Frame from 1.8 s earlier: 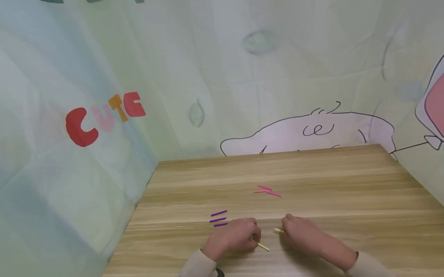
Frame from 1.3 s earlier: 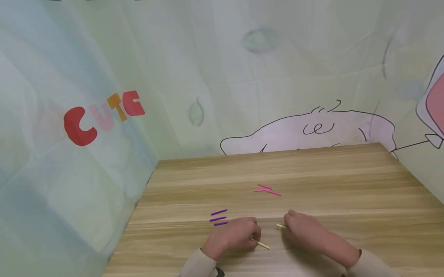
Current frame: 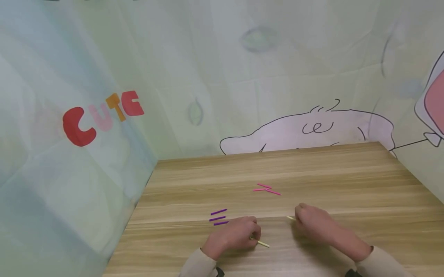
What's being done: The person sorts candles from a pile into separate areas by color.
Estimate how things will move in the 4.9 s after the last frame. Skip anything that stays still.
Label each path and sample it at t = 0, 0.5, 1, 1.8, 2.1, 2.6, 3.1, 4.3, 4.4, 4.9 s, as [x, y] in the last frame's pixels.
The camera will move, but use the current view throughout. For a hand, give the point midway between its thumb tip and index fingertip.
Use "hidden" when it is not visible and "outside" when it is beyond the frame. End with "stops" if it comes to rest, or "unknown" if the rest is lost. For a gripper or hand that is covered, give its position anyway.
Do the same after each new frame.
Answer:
pale yellow candle: [293, 219] [298, 217] [303, 216] [306, 215] [307, 215] [308, 214] [309, 215] hidden hidden hidden
right hand: [289, 220] [294, 219] [298, 218] [302, 216] [302, 215] [302, 214] [303, 214] [292, 214] [291, 214] [283, 224]

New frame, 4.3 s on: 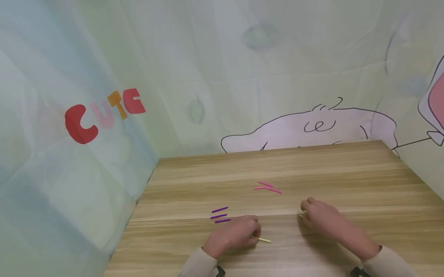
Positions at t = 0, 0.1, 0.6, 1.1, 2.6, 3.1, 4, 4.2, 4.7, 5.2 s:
pale yellow candle: [262, 239] [262, 239] [264, 237] [264, 237] [267, 236] [267, 236] [270, 232] [271, 232] [277, 229] [281, 226]
left hand: [247, 237] [247, 237] [248, 236] [249, 235] [250, 234] [251, 233] [252, 231] [252, 231] [258, 229] [263, 226]
right hand: [294, 212] [292, 213] [284, 223] [275, 231] [267, 236] [266, 237] [271, 232] [272, 231] [277, 230] [281, 227]

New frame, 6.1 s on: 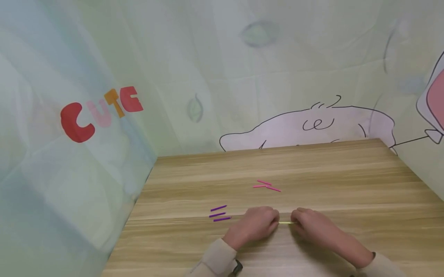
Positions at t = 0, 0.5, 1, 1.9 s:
pale yellow candle: [286, 223] [289, 220] [296, 212] [301, 212]
right hand: [285, 223] [287, 221] [293, 216] [297, 214]

